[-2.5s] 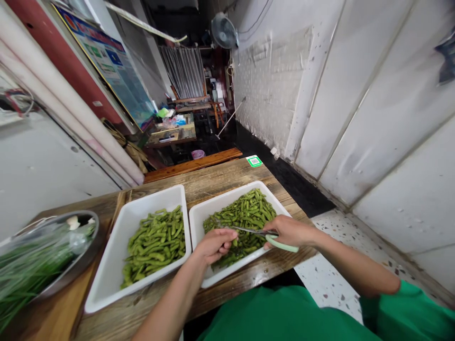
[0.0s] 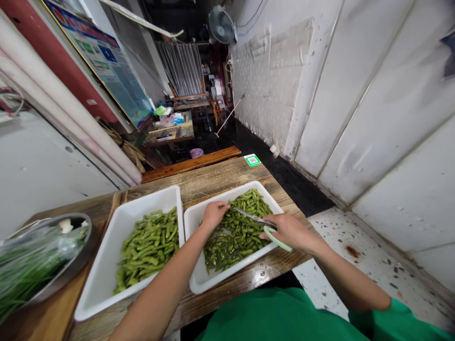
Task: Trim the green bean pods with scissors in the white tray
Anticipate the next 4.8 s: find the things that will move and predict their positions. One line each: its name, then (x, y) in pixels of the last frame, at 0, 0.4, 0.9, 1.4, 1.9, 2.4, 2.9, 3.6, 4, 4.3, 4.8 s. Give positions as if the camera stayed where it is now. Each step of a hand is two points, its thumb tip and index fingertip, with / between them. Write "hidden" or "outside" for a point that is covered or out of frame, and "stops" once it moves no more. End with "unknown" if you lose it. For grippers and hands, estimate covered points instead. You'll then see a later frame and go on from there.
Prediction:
scissors with pale green handles: (262, 223) (256, 222) (253, 225) (258, 235) (252, 231) (255, 235) (264, 226) (256, 227) (256, 234) (260, 234) (253, 231)
green bean pods: hidden (219, 222) (223, 223) (226, 241) (224, 229) (227, 233) hidden hidden hidden hidden hidden
green bean pods: hidden hidden hidden hidden hidden hidden hidden (222, 223) (226, 231) (223, 231) (228, 230)
left hand: (230, 208)/(230, 208) (224, 214)/(224, 216) (229, 218)/(232, 218) (233, 238)/(233, 240) (228, 228)/(227, 224) (229, 233)/(229, 230) (190, 227)/(192, 224) (226, 220)/(230, 221) (231, 229)/(234, 231) (228, 229)/(226, 229) (232, 230)/(234, 230)
right hand: (263, 235)/(262, 225) (255, 235)/(257, 223) (251, 239)/(254, 229) (258, 251)/(266, 243) (251, 248)/(253, 234) (254, 252)/(258, 244) (261, 239)/(263, 229) (254, 243)/(255, 226) (254, 250)/(259, 240) (258, 249)/(262, 240) (251, 250)/(255, 235)

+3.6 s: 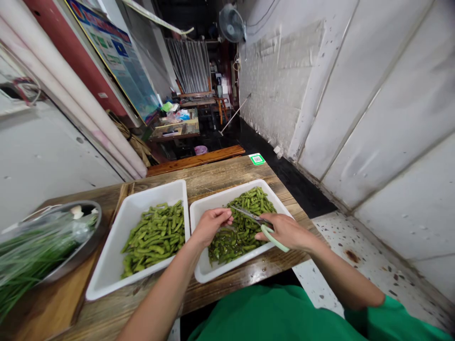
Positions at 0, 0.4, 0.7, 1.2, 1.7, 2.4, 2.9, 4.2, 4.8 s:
scissors with pale green handles: (260, 223) (260, 229) (264, 230) (258, 226) (262, 236) (269, 221) (257, 225) (258, 227) (261, 233)
green bean pods: (227, 217) (232, 225) (228, 225) (234, 224) (231, 237) hidden hidden hidden hidden
green bean pods: hidden hidden hidden hidden hidden hidden (231, 221) (232, 222) (235, 233)
left hand: (232, 214)/(234, 215) (236, 223)/(238, 225) (233, 223)/(231, 223) (238, 224)/(239, 224) (236, 238)/(236, 239) (232, 212)/(234, 214) (235, 218)/(236, 224) (233, 222)/(231, 221) (238, 231)/(236, 231)
right hand: (259, 237)/(260, 222) (259, 243)/(262, 235) (262, 243)/(265, 235) (256, 243)/(259, 230) (263, 253)/(269, 246) (270, 235)/(270, 226) (257, 243)/(258, 228) (256, 248)/(256, 224) (262, 249)/(266, 241)

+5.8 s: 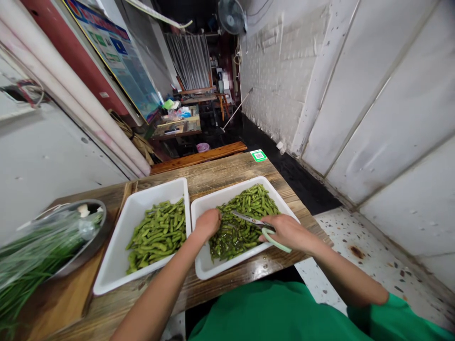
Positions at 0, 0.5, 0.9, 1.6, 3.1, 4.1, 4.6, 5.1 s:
green bean pods: hidden hidden hidden hidden hidden (231, 209) (232, 221) (231, 226)
left hand: (219, 221)/(221, 221) (232, 217)/(235, 217) (232, 221)/(234, 222) (232, 222)/(233, 218) (225, 223)/(223, 220) (233, 214)/(235, 212) (238, 224)/(240, 223) (234, 224)/(230, 223)
right hand: (261, 238)/(261, 226) (257, 241)/(257, 224) (253, 241)/(258, 234) (258, 240)/(257, 227) (260, 246)/(263, 238) (259, 236)/(259, 216) (257, 241)/(263, 234) (258, 234)/(269, 234)

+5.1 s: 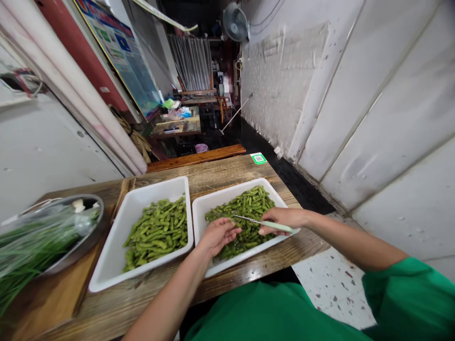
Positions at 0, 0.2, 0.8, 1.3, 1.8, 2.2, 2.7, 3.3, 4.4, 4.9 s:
green bean pods: (233, 224) (227, 217) (233, 215) (234, 220) hidden hidden hidden hidden hidden hidden
green bean pods: hidden hidden hidden hidden hidden hidden (230, 215) (235, 224) (229, 220) (222, 212)
left hand: (237, 223)/(232, 222) (231, 215)/(226, 214) (233, 215)/(229, 214) (236, 219)/(233, 219) (223, 217)/(226, 217) (226, 215)/(225, 217) (234, 213)/(235, 218) (239, 223)/(239, 227) (234, 218)/(230, 218) (222, 216)/(228, 219)
right hand: (262, 232)/(271, 233) (262, 232)/(268, 233) (257, 235)/(260, 228) (262, 238)/(270, 235) (263, 229)/(267, 223) (260, 231)/(264, 226) (260, 232)/(263, 223) (260, 240)/(271, 237) (254, 238)/(262, 235) (265, 230)/(267, 223)

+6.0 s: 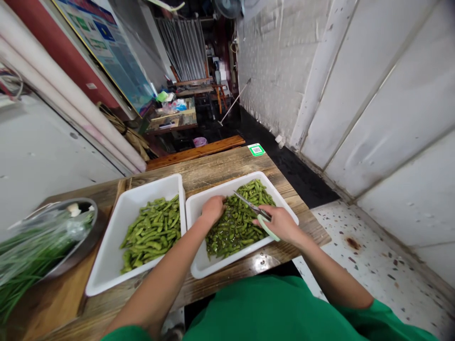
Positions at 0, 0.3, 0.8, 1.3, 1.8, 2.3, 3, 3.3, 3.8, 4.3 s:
scissors with pale green handles: (258, 211) (257, 210) (254, 220) (249, 227) (252, 229) (254, 223) (254, 225) (257, 227) (265, 216) (259, 215)
green bean pods: hidden hidden (223, 213) (224, 222) (227, 224) (223, 218) (223, 217) (226, 221) hidden hidden
left hand: (226, 208)/(226, 205) (230, 216)/(226, 213) (228, 214)/(226, 214) (229, 221)/(226, 222) (233, 230)/(232, 228) (224, 216)/(223, 218) (225, 216)/(221, 219) (228, 218)/(225, 221) (216, 212)/(223, 219) (228, 212)/(232, 209)
right hand: (256, 221)/(256, 210) (255, 221)/(256, 211) (252, 235)/(252, 221) (245, 241)/(257, 237) (251, 243)/(262, 236) (254, 242)/(257, 230) (253, 243)/(252, 226) (256, 244)/(259, 236) (262, 227)/(264, 217) (257, 226)/(261, 217)

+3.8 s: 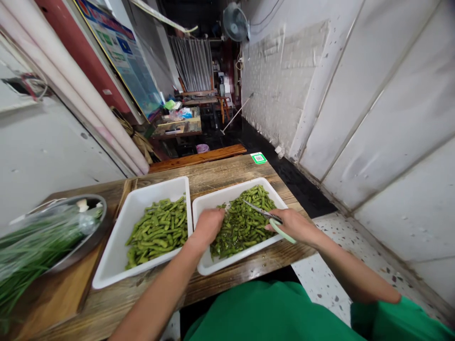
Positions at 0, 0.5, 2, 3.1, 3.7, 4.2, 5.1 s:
scissors with pale green handles: (269, 217) (265, 216) (260, 221) (257, 219) (254, 221) (254, 229) (262, 211)
green bean pods: hidden hidden (230, 222) (221, 214) (221, 218) (221, 235) hidden
left hand: (225, 211)/(232, 217) (233, 214)/(237, 211) (233, 216)/(234, 222) (225, 210)/(226, 205) (229, 214)/(228, 208) (228, 234)/(225, 226) (225, 229)/(227, 231)
right hand: (267, 227)/(269, 219) (263, 226)/(265, 218) (259, 235)/(265, 229) (254, 232)/(253, 221) (251, 234)/(255, 227) (252, 242)/(263, 238) (259, 222)/(261, 210)

